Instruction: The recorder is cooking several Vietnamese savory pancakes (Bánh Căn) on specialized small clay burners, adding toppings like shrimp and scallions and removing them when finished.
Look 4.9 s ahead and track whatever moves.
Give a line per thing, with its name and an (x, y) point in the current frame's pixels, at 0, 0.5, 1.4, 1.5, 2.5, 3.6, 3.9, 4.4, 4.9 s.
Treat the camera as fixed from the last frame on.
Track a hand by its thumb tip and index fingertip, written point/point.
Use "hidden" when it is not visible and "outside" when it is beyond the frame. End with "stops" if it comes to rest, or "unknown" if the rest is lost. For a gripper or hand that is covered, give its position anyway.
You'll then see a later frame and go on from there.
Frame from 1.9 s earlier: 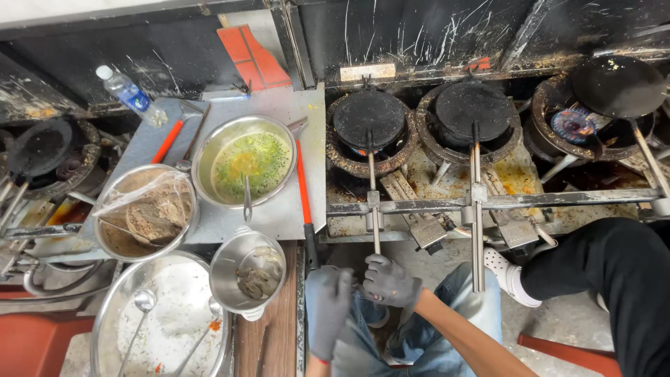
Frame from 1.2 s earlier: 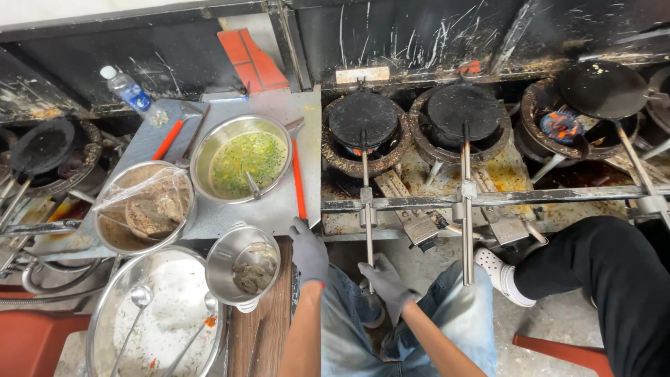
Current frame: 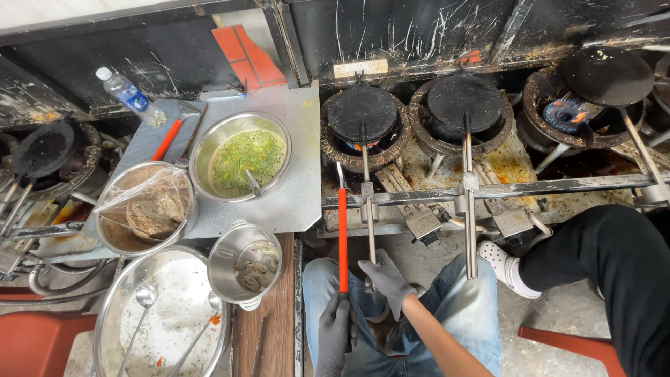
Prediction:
orange-handled scraper: (343, 241) (344, 242) (344, 242) (344, 241) (344, 241) (334, 222) (345, 215) (355, 210) (362, 162)
round black iron press with long handles: (362, 114) (364, 114) (362, 110) (361, 112) (361, 114) (359, 112) (359, 111) (355, 107) (344, 102)
left hand: (345, 302)/(350, 296) (346, 302)/(347, 294) (345, 303)/(347, 293) (345, 303)/(348, 294) (346, 304)/(348, 295) (336, 287)/(322, 268) (346, 279)/(335, 259) (353, 269)/(342, 248) (370, 192)/(365, 185)
right hand: (361, 262)/(366, 260) (361, 262)/(367, 261) (366, 251)/(370, 266) (364, 256)/(371, 270) (361, 256)/(364, 261) (362, 254)/(366, 261) (361, 255)/(365, 256) (352, 263)/(361, 259) (349, 228)/(363, 240)

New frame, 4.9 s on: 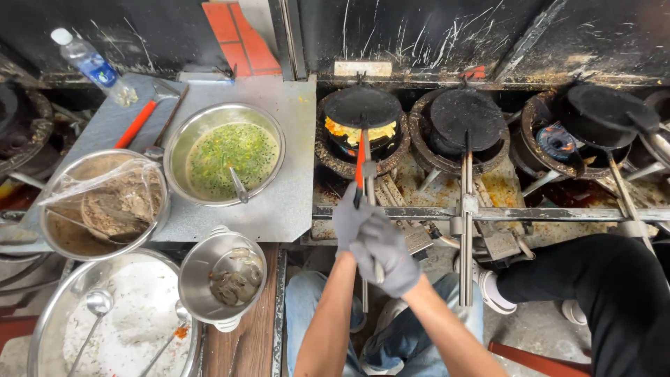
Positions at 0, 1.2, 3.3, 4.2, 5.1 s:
orange-handled scraper: (360, 168) (302, 187) stops
round black iron press with long handles: (362, 107) (405, 75) hidden (339, 135) (339, 132)
long steel tongs: (230, 356) hidden outside outside outside
yellow pancake: (360, 131) (397, 94) outside hidden hidden
small steel ladle: (167, 339) (167, 339) (167, 339) (164, 351) (162, 309)
right hand: (352, 246)/(366, 261) (439, 65)/(424, 80) unknown

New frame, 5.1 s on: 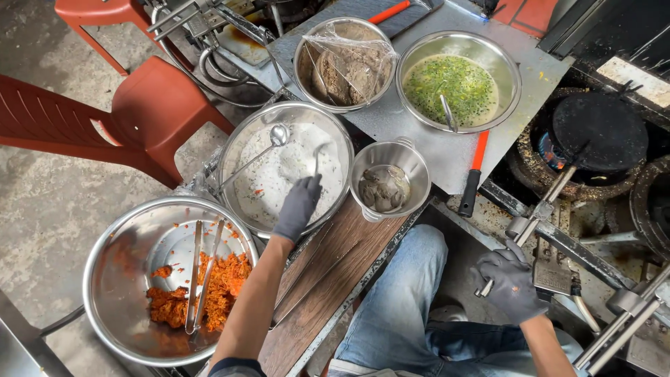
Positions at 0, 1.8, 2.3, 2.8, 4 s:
round black iron press with long handles: (600, 131) hidden outside outside outside
small steel ladle: (317, 168) (277, 218) (521, 157) (579, 148) (550, 101)
left hand: (318, 188)/(316, 174) (233, 237)/(252, 231) (493, 136)/(503, 145) (597, 155)/(605, 145) (528, 101)/(534, 101)

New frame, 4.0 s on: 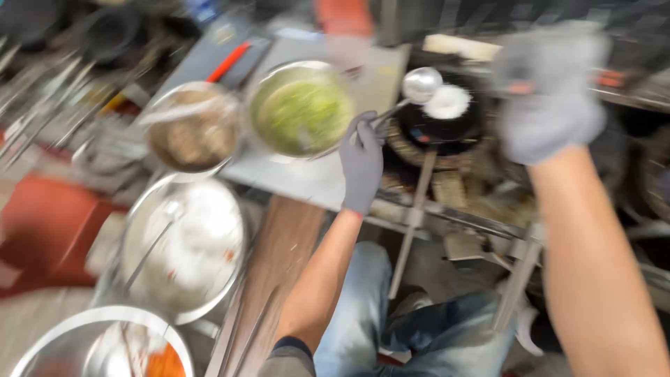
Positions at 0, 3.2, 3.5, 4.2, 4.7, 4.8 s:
round black iron press with long handles: (445, 110) hidden hidden (404, 139) (467, 127) (490, 122)
small steel ladle: (396, 107) (225, 267) stops
steel serving tongs: (136, 354) outside outside outside (350, 201) (412, 158)
left hand: (360, 126)/(369, 121) outside outside outside (318, 247)/(313, 221) (379, 194)/(376, 173)

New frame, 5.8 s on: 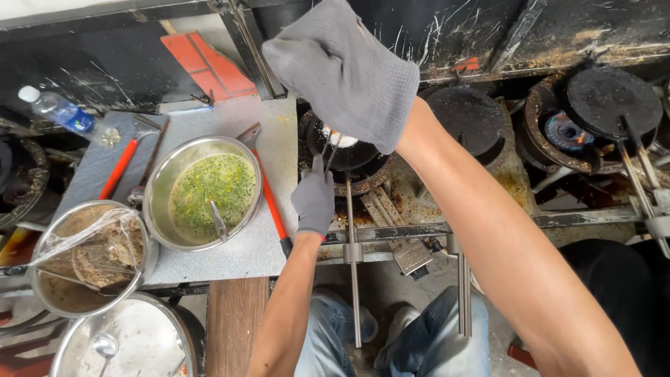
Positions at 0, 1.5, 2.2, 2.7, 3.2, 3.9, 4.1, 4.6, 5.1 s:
orange-handled scraper: (270, 197) (270, 197) (270, 197) (270, 197) (270, 197) (270, 197) (272, 207) (283, 191) (263, 222)
round black iron press with long handles: (345, 147) (333, 146) (339, 134) (334, 140) (334, 135) (339, 137) stops
left hand: (325, 173)/(314, 157) outside/(305, 370) (369, 349)/(367, 333) (361, 284)/(343, 265) (360, 308)/(362, 304) (361, 312)/(354, 298) (318, 281)/(299, 276) (296, 289)/(296, 277) (267, 307)/(255, 300)
right hand: (289, 68)/(282, 65) (322, 296)/(333, 275) (345, 257)/(348, 272) (342, 269)/(358, 266) (342, 267)/(361, 256) (346, 268)/(350, 274) (348, 267)/(350, 275) (349, 269)/(348, 279) (349, 271)/(347, 281)

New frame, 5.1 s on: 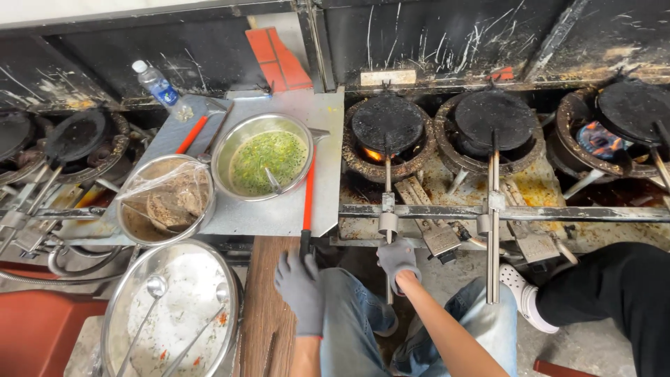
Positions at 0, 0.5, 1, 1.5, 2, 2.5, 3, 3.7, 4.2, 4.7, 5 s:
steel bowl of scallion batter: (263, 157) (263, 157) (263, 157) (263, 157) (263, 157) (263, 157) (257, 161) (256, 174) stops
left hand: (310, 255)/(299, 250) (397, 279)/(379, 257) (394, 277)/(380, 256) (395, 276)/(382, 262) (370, 283)/(371, 277) (247, 214)/(256, 215) (242, 201)/(247, 204) (237, 215)/(244, 220) (237, 220)/(245, 226) (281, 245)/(279, 243) (247, 219)/(251, 222)
right hand: (381, 244)/(378, 253) (380, 248)/(384, 257) (380, 244)/(377, 255) (381, 242)/(380, 255) (379, 239)/(396, 237) stops

